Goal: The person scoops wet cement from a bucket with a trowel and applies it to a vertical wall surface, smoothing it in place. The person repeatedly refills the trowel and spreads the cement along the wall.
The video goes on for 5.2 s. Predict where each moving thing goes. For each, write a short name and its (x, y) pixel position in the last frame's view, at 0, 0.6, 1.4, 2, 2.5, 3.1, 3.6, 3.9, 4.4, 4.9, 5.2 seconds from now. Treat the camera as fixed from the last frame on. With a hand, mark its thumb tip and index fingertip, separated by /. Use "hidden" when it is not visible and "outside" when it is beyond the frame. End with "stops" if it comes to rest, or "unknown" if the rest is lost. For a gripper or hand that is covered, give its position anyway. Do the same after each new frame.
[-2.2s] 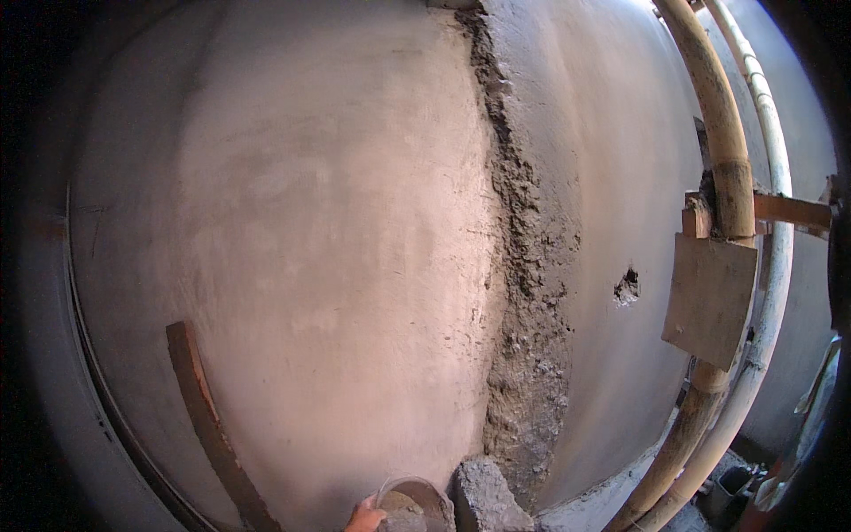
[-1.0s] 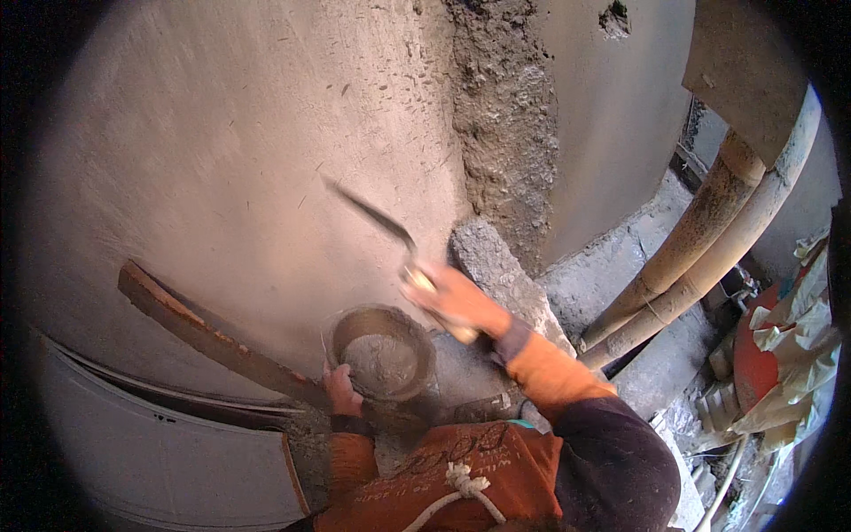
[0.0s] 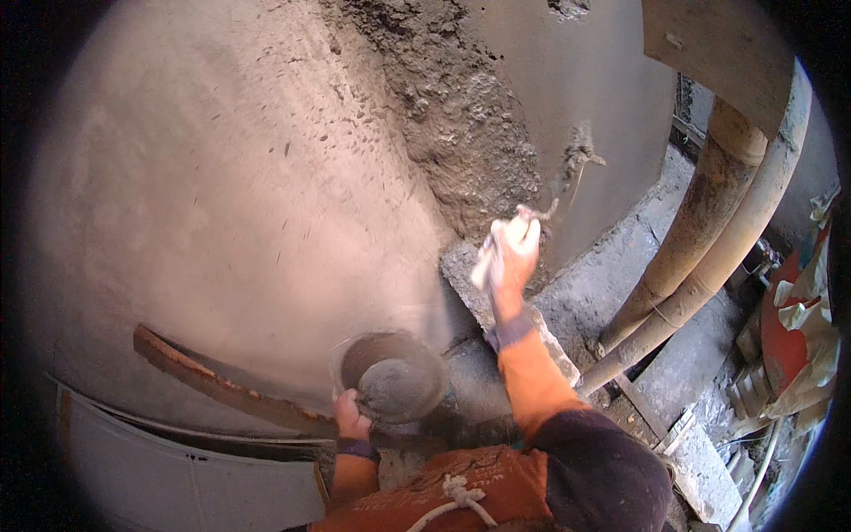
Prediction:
small round cement bucket: (391, 378) (316, 430) (344, 404) (374, 386) (413, 354) (370, 384) (364, 395) (414, 360) (393, 361) (305, 445) (293, 475)
metal trowel with wooden handle: (548, 213) (532, 184) (519, 108) (374, 360) (433, 381) (531, 128) (366, 351) (438, 376) (541, 182) (489, 111) (521, 127)
left hand: (356, 394)/(349, 377) (291, 453)/(287, 440) (318, 426)/(316, 417) (342, 400)/(335, 386) (375, 366)/(371, 342) (340, 402)/(341, 397) (331, 411)/(324, 397) (375, 371)/(367, 348) (356, 379)/(353, 364) (291, 468)/(284, 458) (275, 491)/(265, 487)
right hand: (497, 225)/(514, 211) (509, 174)/(511, 180) (501, 113)/(503, 102) (388, 393)/(393, 380) (453, 383)/(442, 396) (469, 140)/(490, 131) (377, 377)/(389, 374) (453, 374)/(446, 389) (484, 210)/(500, 194) (454, 116)/(467, 117) (495, 113)/(499, 119)

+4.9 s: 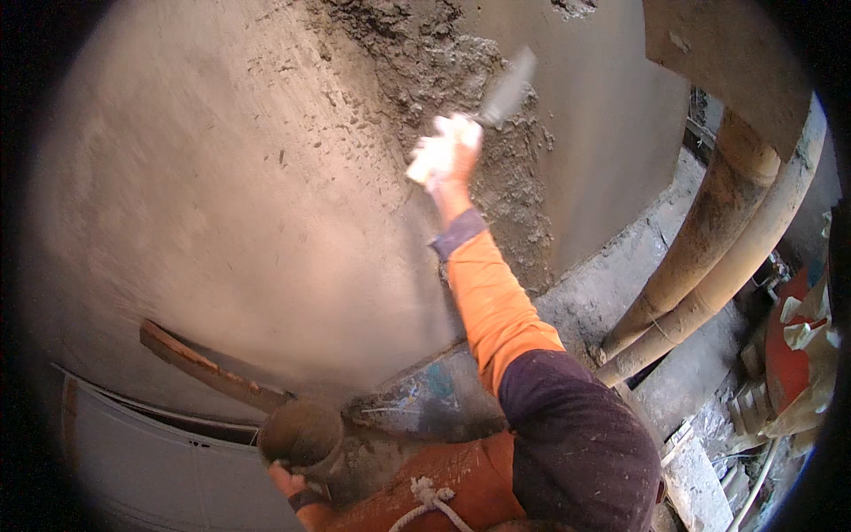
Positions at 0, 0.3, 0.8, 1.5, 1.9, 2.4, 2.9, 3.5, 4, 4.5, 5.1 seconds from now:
small round cement bucket: (302, 438) (290, 465) (322, 427) (386, 363) (430, 343) (404, 338) (354, 394) (401, 373) (419, 337) (371, 389) (381, 372)
metal trowel with wooden handle: (484, 116) (522, 129) (530, 73) (410, 367) (429, 377) (433, 290) (410, 71) (423, 382) (434, 315) (400, 58) (408, 368)
left hand: (287, 459)/(282, 449) (272, 480)/(262, 476) (301, 444)/(303, 441) (358, 370)/(355, 346) (400, 340)/(403, 314) (372, 350)/(370, 337) (323, 404)/(314, 394) (367, 382)/(362, 355) (384, 357)/(383, 344) (342, 410)/(330, 399) (354, 386)/(348, 362)
right hand: (447, 121)/(462, 121) (495, 115)/(499, 121) (472, 80)/(488, 71) (432, 390)/(429, 383) (443, 380)/(437, 388) (455, 321)/(438, 310) (387, 129)/(397, 113) (431, 410)/(434, 408) (460, 340)/(441, 336) (358, 108)/(368, 96) (414, 387)/(423, 388)

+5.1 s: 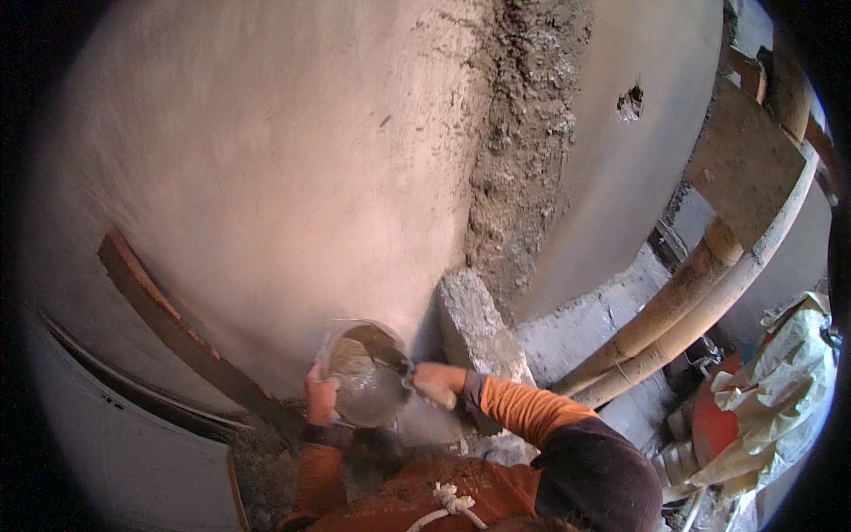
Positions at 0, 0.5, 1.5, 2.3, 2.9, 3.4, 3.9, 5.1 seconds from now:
small round cement bucket: (366, 374) (413, 340) (312, 407) (356, 341) (295, 396) (393, 363) (378, 352) (432, 349)
metal trowel with wooden handle: (398, 372) (433, 366) (381, 336) (472, 234) (338, 186) (399, 385) (533, 210) (442, 381)
left hand: (334, 384)/(327, 358) (379, 343)/(380, 325) (279, 421)/(273, 411) (329, 360)/(321, 351) (268, 416)/(262, 408) (363, 363)/(357, 331) (349, 375)/(347, 369) (395, 348)/(396, 328)
right hand: (403, 392)/(408, 395) (453, 369)/(434, 377) (398, 357)/(405, 356) (489, 271)/(468, 256) (346, 209)/(345, 190) (402, 404)/(401, 415) (519, 261)/(508, 232) (450, 385)/(439, 395)

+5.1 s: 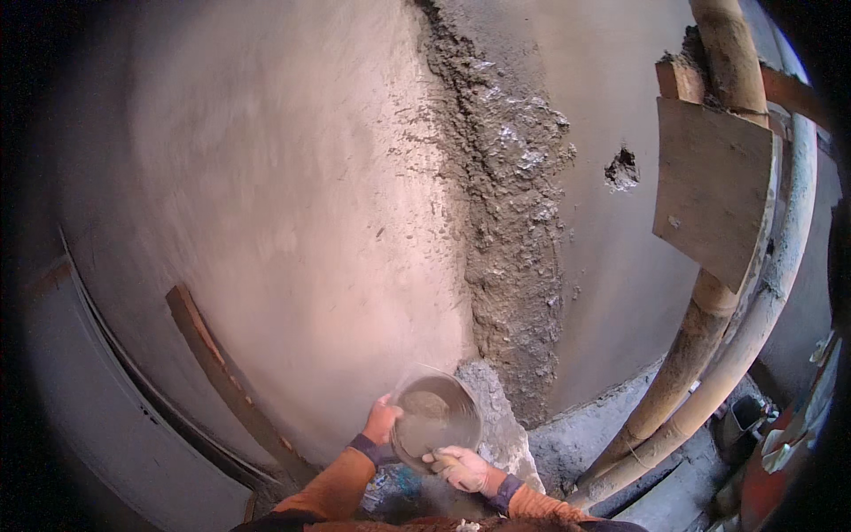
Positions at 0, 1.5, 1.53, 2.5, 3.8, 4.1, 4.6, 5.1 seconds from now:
small round cement bucket: (433, 420) (430, 412) (431, 407) (395, 404) hidden hidden (293, 483) (404, 454)
metal trowel with wooden handle: (428, 446) (454, 409) (453, 410) (513, 258) (533, 80) (494, 29) (523, 206) (427, 454)
left hand: (398, 414)/(403, 399) (400, 396)/(393, 370) (406, 391)/(399, 364) (368, 415)/(368, 408) (246, 493)/(244, 493) (245, 498)/(244, 498) (264, 495)/(264, 493) (363, 460)/(354, 438)
right hand: (435, 451)/(423, 457) (463, 437)/(467, 433) (466, 436)/(471, 431) (513, 296)/(510, 284) (508, 63)/(510, 68) (473, 15)/(471, 21) (507, 212)/(513, 212) (434, 480)/(430, 473)

